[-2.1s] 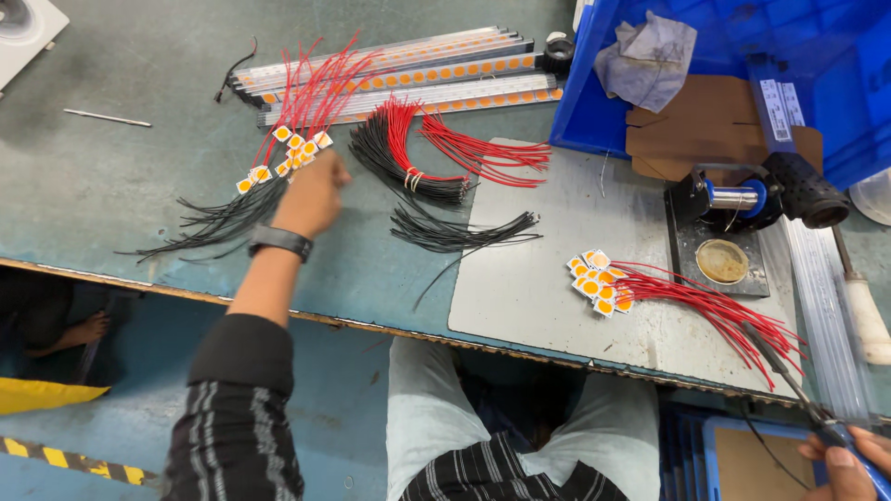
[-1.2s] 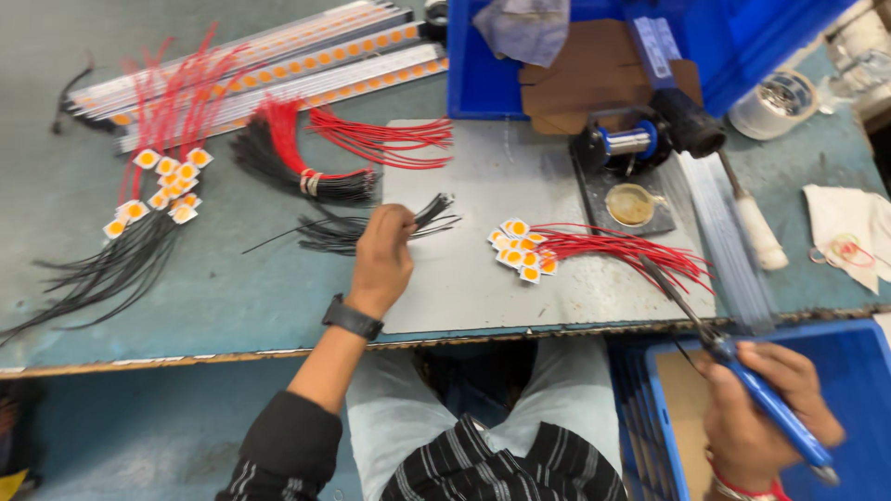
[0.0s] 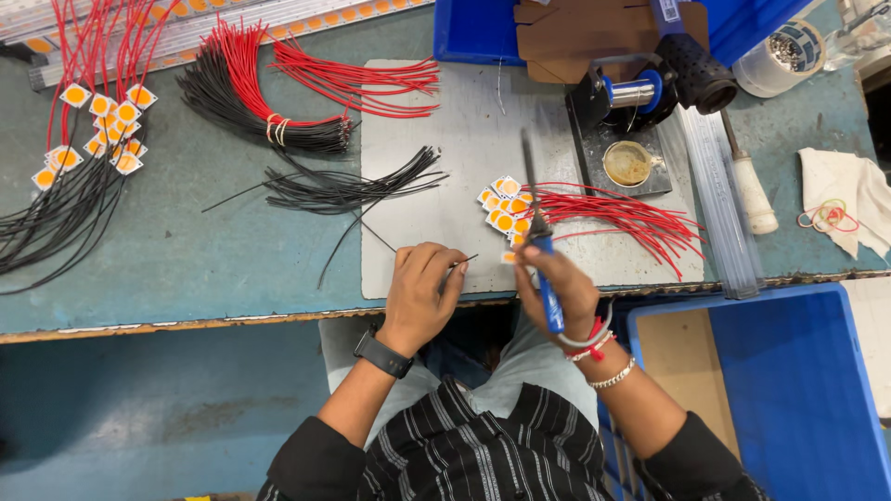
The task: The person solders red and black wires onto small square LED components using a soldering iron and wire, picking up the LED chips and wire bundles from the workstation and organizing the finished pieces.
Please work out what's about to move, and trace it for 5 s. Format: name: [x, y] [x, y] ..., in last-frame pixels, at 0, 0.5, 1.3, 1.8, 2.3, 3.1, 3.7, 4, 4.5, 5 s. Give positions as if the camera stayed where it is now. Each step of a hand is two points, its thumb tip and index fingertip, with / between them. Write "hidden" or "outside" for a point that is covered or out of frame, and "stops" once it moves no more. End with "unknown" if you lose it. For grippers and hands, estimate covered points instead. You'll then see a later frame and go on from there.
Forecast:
blue-handled soldering iron: [540, 244] [528, 251] [633, 315] [598, 319] [580, 317] [569, 320] [587, 321] [642, 323] [752, 314] [738, 316]
square LED chip with red wire: [511, 257] [499, 269] [509, 271] [509, 271] [509, 271] [509, 271] [509, 271] [509, 271] [397, 156] hidden
thin black wire: [393, 248] [420, 250] [428, 249] [428, 250] [430, 251] [428, 251] [429, 250] [427, 252] hidden hidden
left hand: [462, 266]/[460, 259] [483, 288]/[481, 278] [489, 294]/[491, 277] [490, 299]/[491, 279] [492, 300]/[495, 274] [489, 297]/[493, 274] [492, 300]/[493, 276] [494, 302]/[497, 277] [348, 176]/[348, 166] [186, 171]/[157, 149]
right hand: [517, 262]/[528, 243] [516, 281]/[521, 257] [653, 328]/[644, 319] [609, 327]/[610, 316] [590, 329]/[592, 313] [578, 335]/[580, 319] [596, 337]/[600, 318] [657, 333]/[658, 323] [773, 347]/[765, 332] [753, 349]/[750, 333]

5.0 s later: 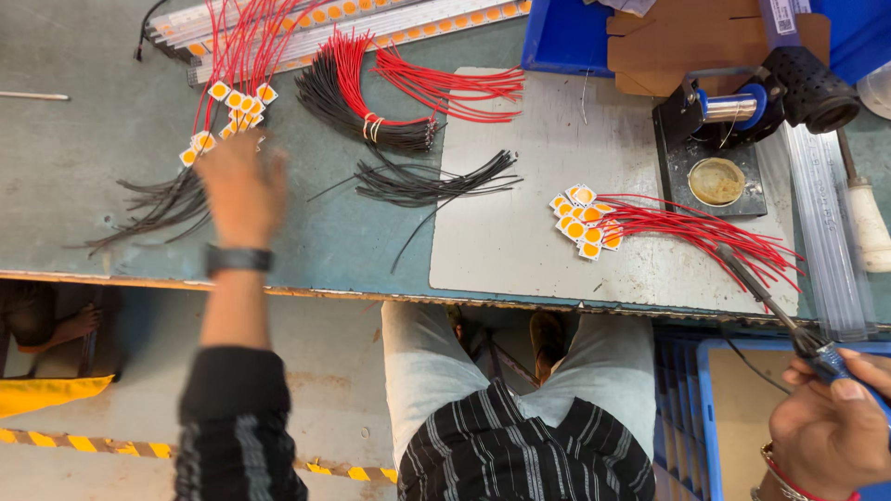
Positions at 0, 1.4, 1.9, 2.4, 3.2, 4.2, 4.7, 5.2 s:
blue-handled soldering iron: [827, 359] [604, 229] [576, 245] [664, 267] [644, 334] [617, 320] [614, 324] [635, 331]
square LED chip with red wire: hidden [578, 245] [557, 265] stops
left hand: [284, 155]/[264, 135] [533, 260]/[531, 257] [533, 273]/[534, 265] [539, 285]/[541, 273] stops
right hand: [842, 399]/[841, 381] [588, 264]/[599, 238] [566, 275]/[569, 251] [665, 310]/[687, 268] [653, 348]/[654, 338] [622, 337]/[624, 321] [619, 339]/[623, 325] [641, 346]/[648, 332]

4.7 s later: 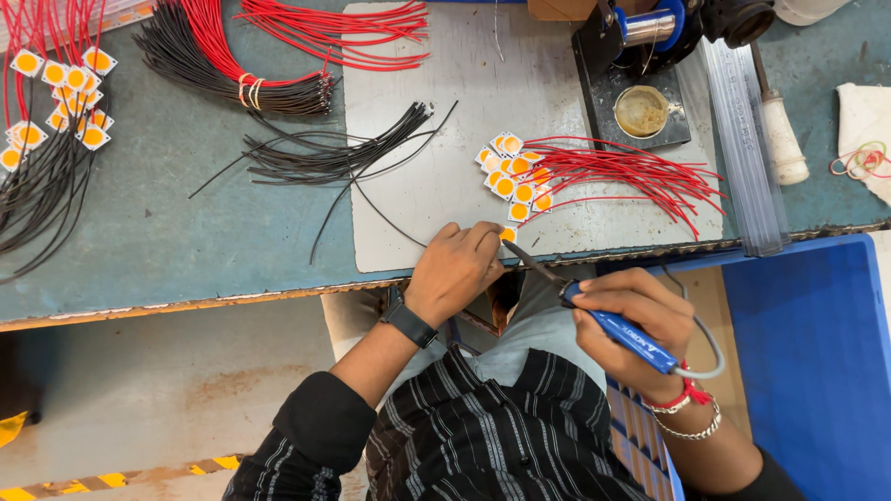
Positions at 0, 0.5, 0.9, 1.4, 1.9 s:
blue-handled soldering iron: [572, 292] [594, 296] [749, 298] [747, 272] [738, 286]
square LED chip with red wire: [508, 235] [508, 235] [510, 201] hidden hidden
thin black wire: [404, 234] [404, 232] [380, 220] hidden hidden
left hand: [493, 259]/[490, 243] [494, 260]/[492, 245] [480, 220]/[479, 203] outside [432, 176]/[427, 149]
right hand: [579, 307]/[582, 293] [601, 311]/[607, 296] [763, 323]/[769, 315] [760, 305]/[757, 294] [754, 314]/[754, 310]

